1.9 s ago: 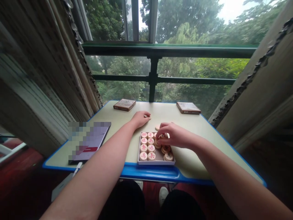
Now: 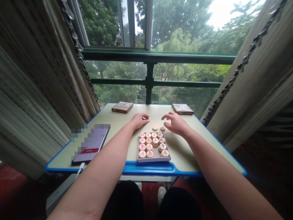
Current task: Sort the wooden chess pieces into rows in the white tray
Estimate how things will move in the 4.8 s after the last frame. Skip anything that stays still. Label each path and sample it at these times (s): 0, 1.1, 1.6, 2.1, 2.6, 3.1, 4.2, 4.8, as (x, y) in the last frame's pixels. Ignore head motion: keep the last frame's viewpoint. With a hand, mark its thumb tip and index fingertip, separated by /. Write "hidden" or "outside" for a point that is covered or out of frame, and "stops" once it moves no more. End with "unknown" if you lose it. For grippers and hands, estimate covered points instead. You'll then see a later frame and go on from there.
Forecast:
round wooden chess piece: (163, 128) (158, 120) (158, 122) (157, 122) (157, 122) (158, 124) (171, 111) (169, 117)
round wooden chess piece: (147, 120) (152, 122) (153, 123) hidden hidden hidden (150, 117) (146, 117)
left hand: (150, 121)/(149, 118) (154, 124)/(154, 116) (157, 128)/(158, 120) (157, 125)/(158, 119) (156, 122)/(158, 118) (156, 123)/(158, 119) (150, 115)/(150, 114) (147, 115)/(146, 114)
right hand: (165, 123)/(161, 121) (159, 122)/(159, 119) (156, 125)/(156, 123) (156, 125)/(155, 122) (154, 126)/(154, 121) (155, 126)/(155, 123) (169, 113)/(170, 110) (167, 119)/(168, 118)

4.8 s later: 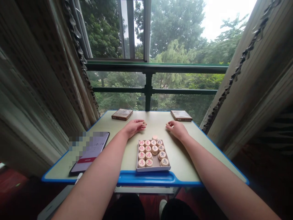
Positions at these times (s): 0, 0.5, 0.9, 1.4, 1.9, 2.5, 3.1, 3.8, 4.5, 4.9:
round wooden chess piece: (168, 124) (157, 125) (154, 129) (155, 129) (156, 141) (156, 151) (155, 152) (155, 154) (157, 154) (157, 156)
round wooden chess piece: (145, 123) (154, 126) (152, 130) (153, 131) hidden hidden hidden hidden hidden hidden
left hand: (146, 122)/(145, 121) (152, 128)/(154, 125) (152, 129)/(155, 127) (152, 131)/(153, 128) (145, 124)/(148, 120) (143, 124)/(146, 117) (143, 123)/(146, 117) (140, 123)/(145, 119) (139, 125)/(142, 120) (140, 121)/(143, 120)
right hand: (166, 125)/(167, 125) (157, 128)/(156, 123) (154, 131)/(153, 127) (154, 133)/(154, 129) (156, 147)/(154, 141) (155, 158)/(156, 154) (158, 158)/(157, 154) (158, 160)/(155, 154) (159, 161)/(156, 154) (157, 163)/(154, 158)

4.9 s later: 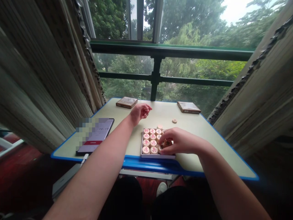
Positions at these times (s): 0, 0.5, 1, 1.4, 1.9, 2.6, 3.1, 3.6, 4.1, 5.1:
left hand: (146, 108)/(150, 108) (143, 106)/(147, 105) (142, 105)/(145, 104) (139, 103)/(141, 103) (136, 102)/(139, 103) (135, 100)/(138, 103) (137, 100)/(140, 104) (140, 101)/(142, 105) (146, 103)/(146, 106) (144, 103)/(143, 107)

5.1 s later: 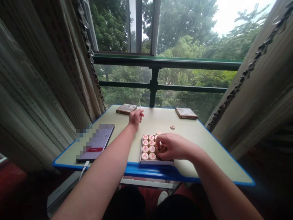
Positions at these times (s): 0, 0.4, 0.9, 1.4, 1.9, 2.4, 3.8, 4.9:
round wooden chess piece: (158, 133) (158, 133) (158, 133) (158, 133) (157, 129) (156, 125) (146, 122) (145, 122)
left hand: (143, 110)/(143, 114) (142, 110)/(141, 115) (141, 111)/(141, 119) (158, 119)/(158, 127) (158, 130)/(156, 128) (158, 126)/(157, 126) (145, 117)/(146, 120) (146, 117)/(145, 122)
right hand: (161, 154)/(160, 149) (162, 153)/(159, 148) (173, 125)/(172, 126) (172, 127)/(171, 126) (171, 127)/(170, 125) (171, 123)/(169, 125) (172, 127)/(169, 123) (168, 128)/(169, 130)

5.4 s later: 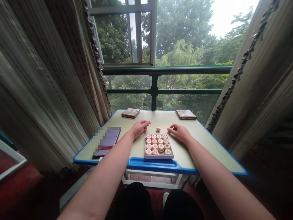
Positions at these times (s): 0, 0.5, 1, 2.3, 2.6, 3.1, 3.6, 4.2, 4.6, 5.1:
round wooden chess piece: (158, 130) (158, 130) (158, 130) (158, 130) (159, 129) (155, 128) (155, 127) (155, 127) (155, 125) (160, 122)
round wooden chess piece: (169, 130) (165, 130) (169, 129) (164, 126) (162, 127) (163, 128) (166, 128) (165, 130) (163, 131) (164, 123)
left hand: (151, 121)/(150, 123) (150, 121)/(150, 123) (150, 121)/(150, 123) (155, 131)/(158, 123) (158, 130)/(158, 127) (156, 132)/(158, 127) (156, 130)/(155, 126) (156, 130)/(154, 126) (156, 129)/(155, 125) (163, 125)/(160, 120)
right hand: (168, 129)/(170, 130) (168, 127)/(167, 126) (168, 129)/(169, 127) (165, 127)/(163, 126) (163, 127)/(162, 126) (164, 129)/(162, 127) (166, 130)/(164, 127) (167, 131)/(164, 128) (165, 132)/(162, 130) (164, 125)/(166, 123)

